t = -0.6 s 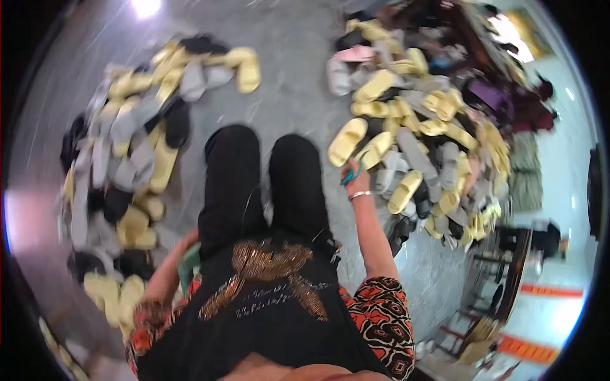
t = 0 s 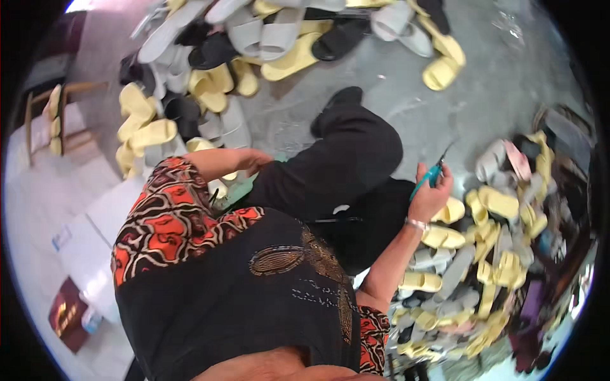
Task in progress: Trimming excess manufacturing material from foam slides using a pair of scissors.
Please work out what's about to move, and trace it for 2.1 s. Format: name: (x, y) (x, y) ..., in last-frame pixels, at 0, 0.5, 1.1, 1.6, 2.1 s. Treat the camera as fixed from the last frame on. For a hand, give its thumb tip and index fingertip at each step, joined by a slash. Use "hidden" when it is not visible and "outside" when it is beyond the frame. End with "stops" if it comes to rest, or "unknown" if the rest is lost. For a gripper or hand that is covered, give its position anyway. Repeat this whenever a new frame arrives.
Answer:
teal-handled scissors: (434, 172) (435, 139) (438, 117) (430, 106) (435, 127)
light gray foam slide: (392, 19) (392, 19) (392, 19) (392, 19) (403, 33)
green plastic stool: (235, 190) (225, 201) (248, 150) hidden hidden
left hand: (266, 172)/(268, 174) (258, 174)/(264, 177) (279, 140)/(274, 147) (361, 51)/(357, 45) (397, 43)/(398, 38)
right hand: (423, 164)/(441, 165) (426, 136)/(437, 135) (427, 113)/(440, 118) (418, 104)/(435, 107) (425, 119)/(440, 124)

